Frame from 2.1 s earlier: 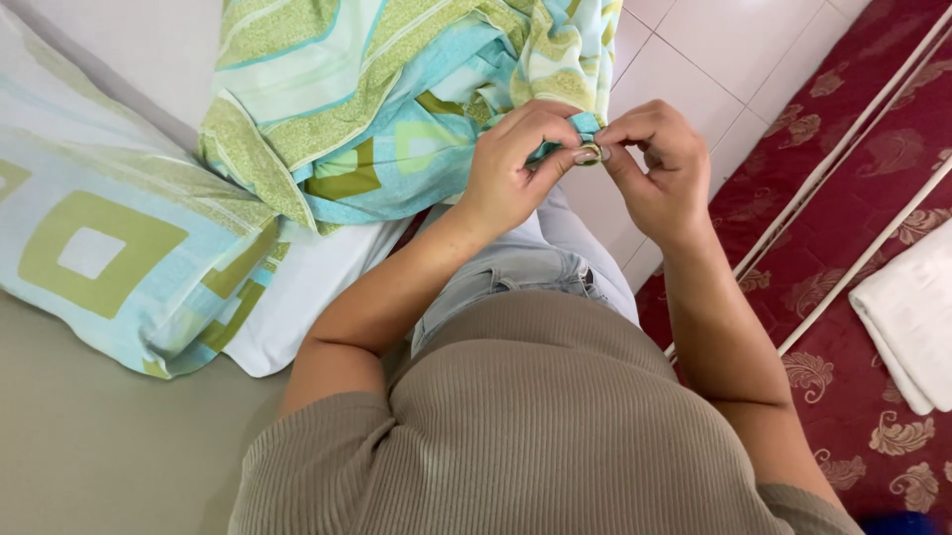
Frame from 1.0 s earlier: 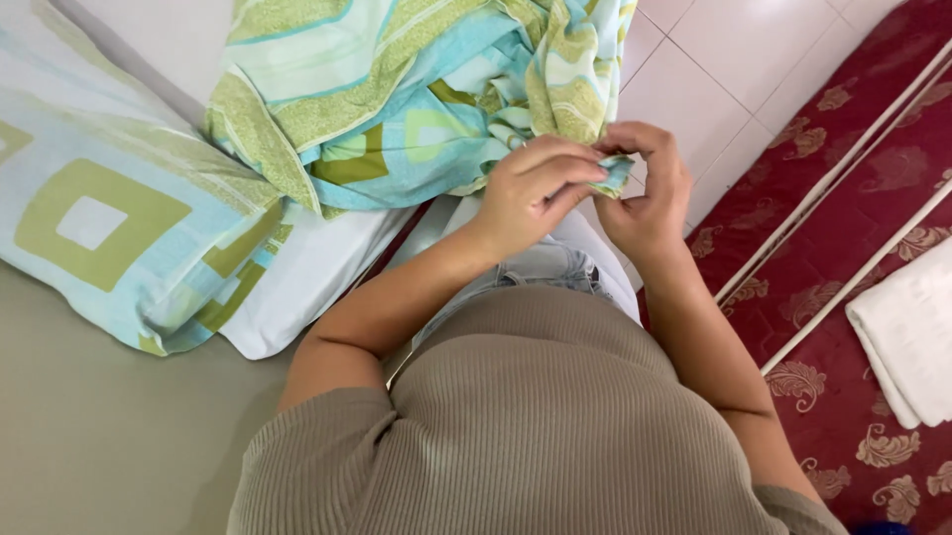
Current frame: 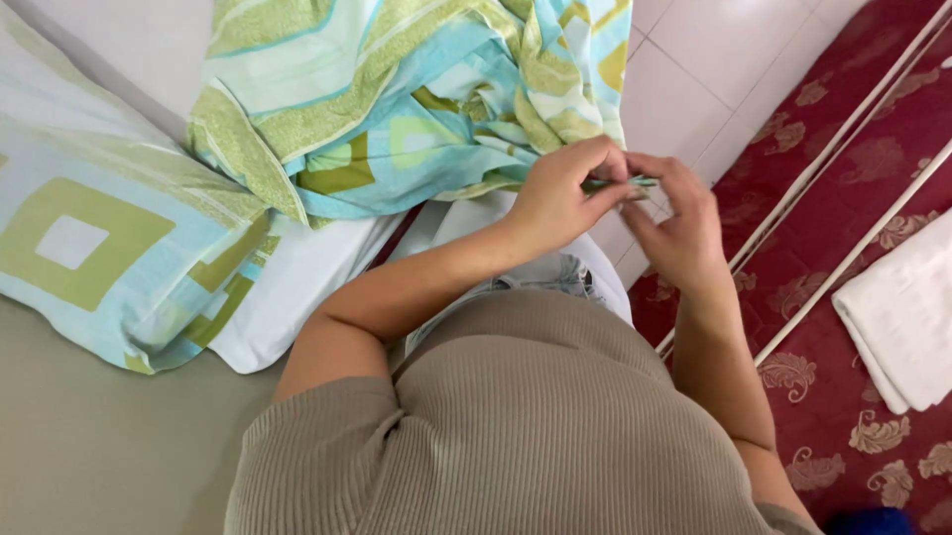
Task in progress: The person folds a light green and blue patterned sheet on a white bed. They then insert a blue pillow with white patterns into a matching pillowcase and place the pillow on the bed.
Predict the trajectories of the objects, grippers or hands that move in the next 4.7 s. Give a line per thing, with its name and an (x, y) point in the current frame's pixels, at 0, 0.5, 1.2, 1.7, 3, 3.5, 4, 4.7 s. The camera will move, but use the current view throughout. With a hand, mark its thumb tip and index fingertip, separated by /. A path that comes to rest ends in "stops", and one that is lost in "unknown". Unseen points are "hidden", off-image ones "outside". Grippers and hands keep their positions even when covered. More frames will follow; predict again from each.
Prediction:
green and blue patterned sheet: (416, 101) (468, 105) (413, 108) (410, 106) (618, 155) (590, 130) (548, 94) (502, 79)
left hand: (629, 194)/(614, 176) (521, 176)/(536, 156) (384, 115)/(385, 108) (367, 146)/(360, 136) (259, 46)/(230, 45) unknown
right hand: (618, 213)/(628, 160) (858, 195)/(864, 192) (632, 173)/(615, 165) (601, 186)/(588, 182) unknown

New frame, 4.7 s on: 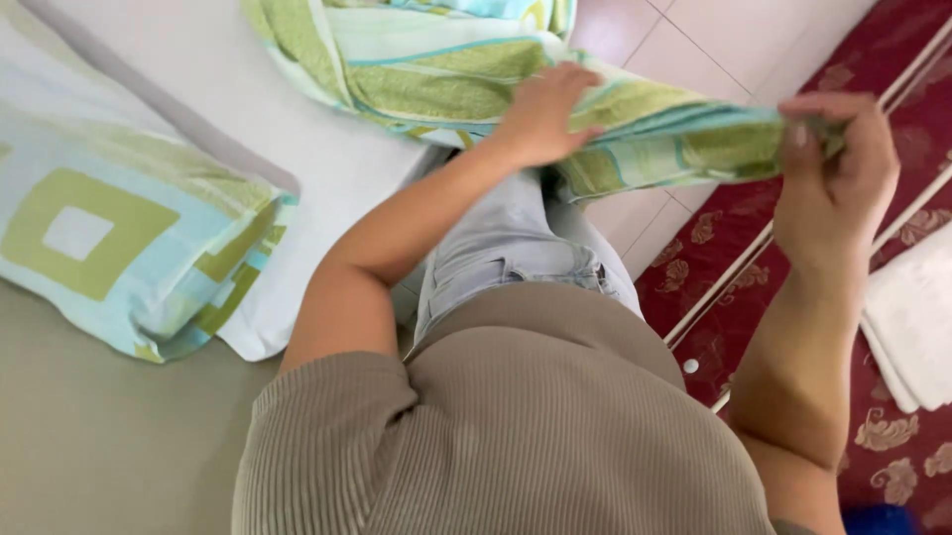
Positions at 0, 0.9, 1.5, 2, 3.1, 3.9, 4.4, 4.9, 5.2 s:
green and blue patterned sheet: (498, 82) (453, 54) (484, 46) (549, 31) (508, 79) (545, 73) (549, 98) (511, 92) (502, 114)
left hand: (593, 123)/(592, 77) (306, 33)/outside (307, 8)/outside unknown
right hand: (800, 123)/(791, 116) (613, 218)/(607, 207) (745, 158)/(737, 165) (735, 116)/(720, 116) (599, 208)/(613, 174) (634, 209)/(637, 193) (655, 244)/(652, 229) (645, 272)/(641, 275) (585, 311)/(580, 328)

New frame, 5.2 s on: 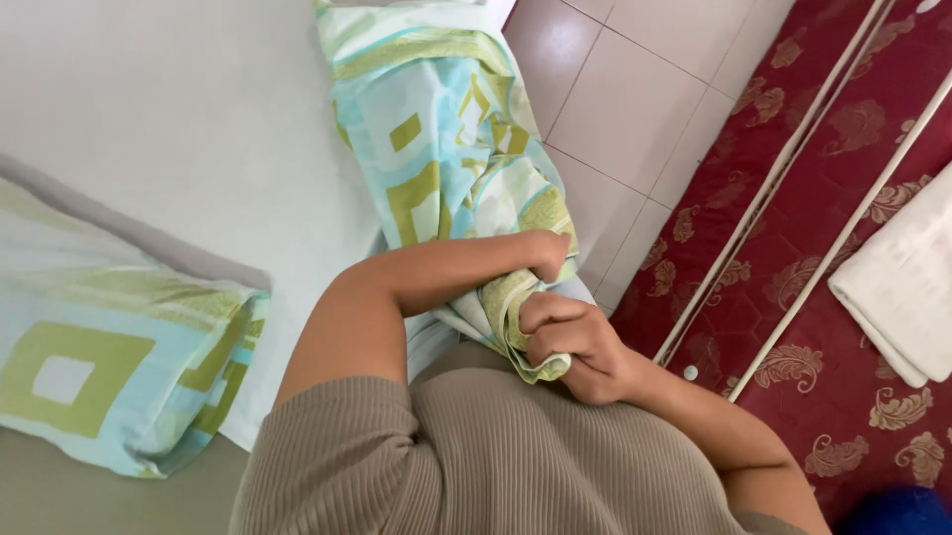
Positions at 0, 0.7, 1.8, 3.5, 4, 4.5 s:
green and blue patterned sheet: (446, 156) (447, 216) (514, 179) (666, 99) (646, 86) (575, 126)
left hand: (551, 274)/(559, 244) (369, 209)/(353, 195) (392, 47)/(381, 37) unknown
right hand: (549, 350)/(546, 367) (520, 397)/(525, 411) (670, 299)/(654, 303) (909, 121)/(930, 100) (839, 27)/outside (805, 186)/(811, 154)

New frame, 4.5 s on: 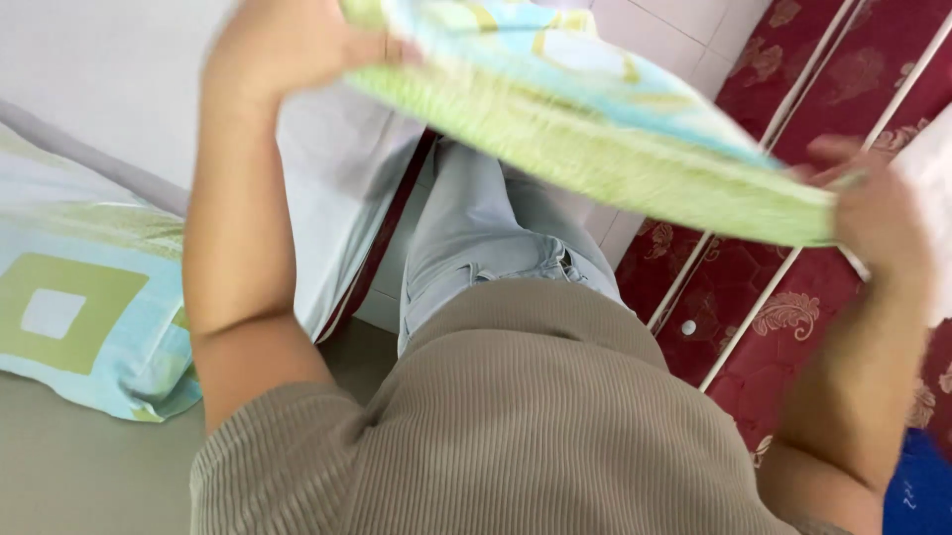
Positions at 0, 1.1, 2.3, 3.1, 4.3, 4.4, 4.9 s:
green and blue patterned sheet: (580, 119) (384, 58) (155, 77) (91, 112) (190, 31) (218, 34) (118, 79)
left hand: (401, 24)/outside outside unknown
right hand: (811, 189)/(819, 156) outside outside (399, 146)/(394, 130) (453, 144)/(449, 136) (470, 144)/(467, 136) (427, 157)/(422, 148)

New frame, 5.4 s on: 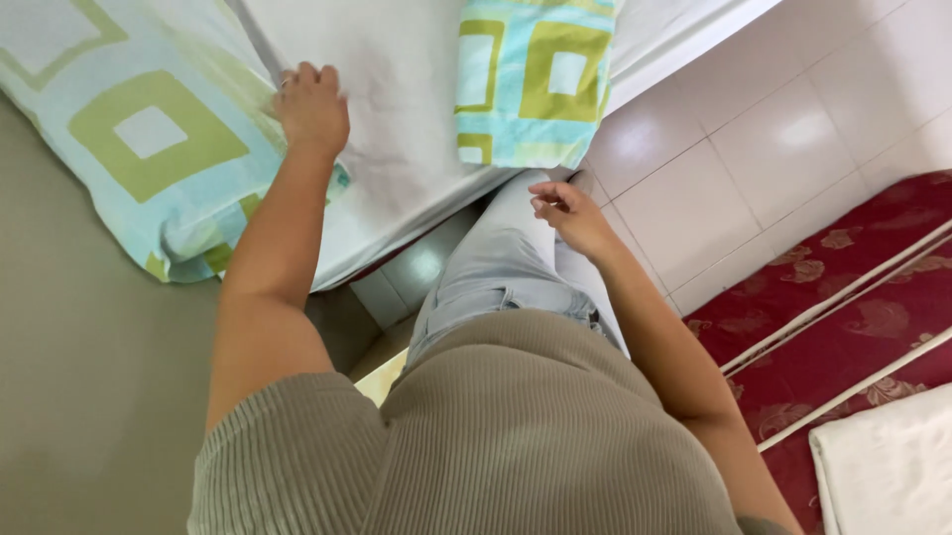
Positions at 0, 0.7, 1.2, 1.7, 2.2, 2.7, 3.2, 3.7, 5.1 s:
green and blue patterned pillowcase: (156, 126) (374, 176) hidden (708, 275) (799, 330) (844, 334) (830, 314) (871, 354) (807, 247)
blue pillow with white patterns: hidden hidden hidden hidden (742, 258) (716, 275) (717, 301) (743, 309) (748, 273)
left hand: (336, 107)/(324, 96) (448, 74)/(461, 39) outside/(586, 30) (615, 27)/(634, 12) (719, 229)/(743, 183) (708, 235)/(700, 163) (727, 275)/(740, 225) (739, 284)/(792, 244) (624, 239)/(644, 221)
right hand: (536, 208)/(533, 194) (477, 190)/(504, 135) (717, 294)/(747, 273) (710, 232)/(728, 220) (688, 273)/(689, 258) (671, 252)/(700, 203) (700, 245)/(788, 185) (717, 289)/(858, 237) (832, 299)/(898, 306)

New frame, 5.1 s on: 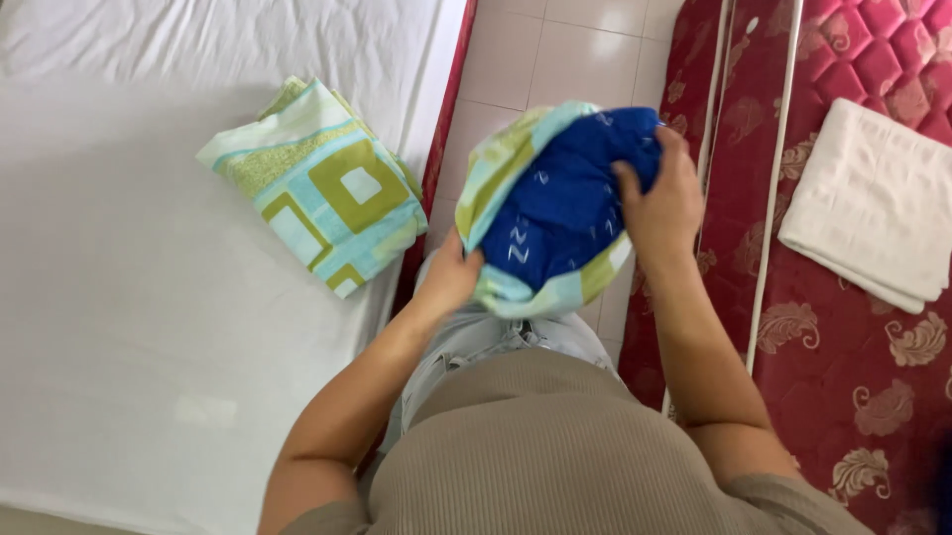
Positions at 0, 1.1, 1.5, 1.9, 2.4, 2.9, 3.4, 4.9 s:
green and blue patterned pillowcase: (513, 186) (535, 211) (535, 192) (449, 123) (324, 245) (328, 242) (315, 234) (282, 230)
blue pillow with white patterns: (565, 201) (625, 243) (667, 188) (600, 135) (504, 263) (509, 258) (473, 272) (445, 290)
left hand: (475, 254)/(479, 228) (468, 243)/(462, 217) (551, 216)/(536, 221) (404, 131)/(411, 140) (459, 277)/(431, 249) (411, 287)/(409, 279) (375, 299)/(355, 272) (391, 191)/(372, 177)
right hand: (625, 168)/(664, 133) (644, 232)/(630, 208) (716, 190)/(715, 175) (662, 186)/(613, 126) (532, 265)/(531, 267) (451, 347)/(426, 268) (456, 281)/(437, 244) (422, 219)/(411, 169)

